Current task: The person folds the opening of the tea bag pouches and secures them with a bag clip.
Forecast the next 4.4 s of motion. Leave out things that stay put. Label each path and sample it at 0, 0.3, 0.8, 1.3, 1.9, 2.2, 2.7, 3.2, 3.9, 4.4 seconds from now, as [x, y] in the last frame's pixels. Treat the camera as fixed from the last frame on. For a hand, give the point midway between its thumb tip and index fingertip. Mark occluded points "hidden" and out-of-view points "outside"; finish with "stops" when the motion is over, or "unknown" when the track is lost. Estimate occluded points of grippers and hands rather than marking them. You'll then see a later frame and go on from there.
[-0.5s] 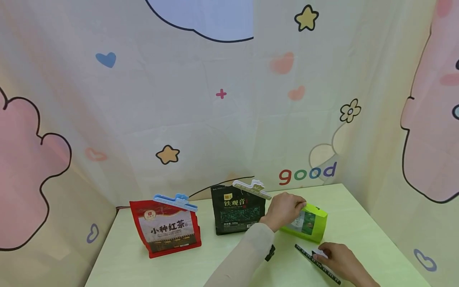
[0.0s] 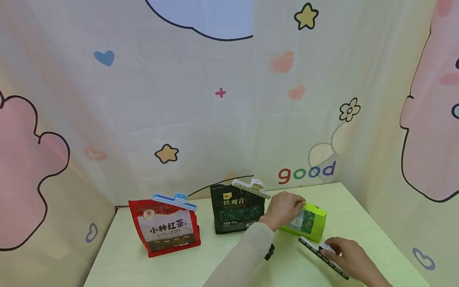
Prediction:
black and white patterned bag clip: [323, 256] [329, 252] [335, 233] [337, 224] [336, 218] [334, 216] [329, 214] [324, 213] [325, 212] [320, 210]
right hand: [317, 243] [323, 239] [333, 224] [336, 217] [336, 210] [333, 208] [329, 206] [324, 204] [324, 204] [321, 202]

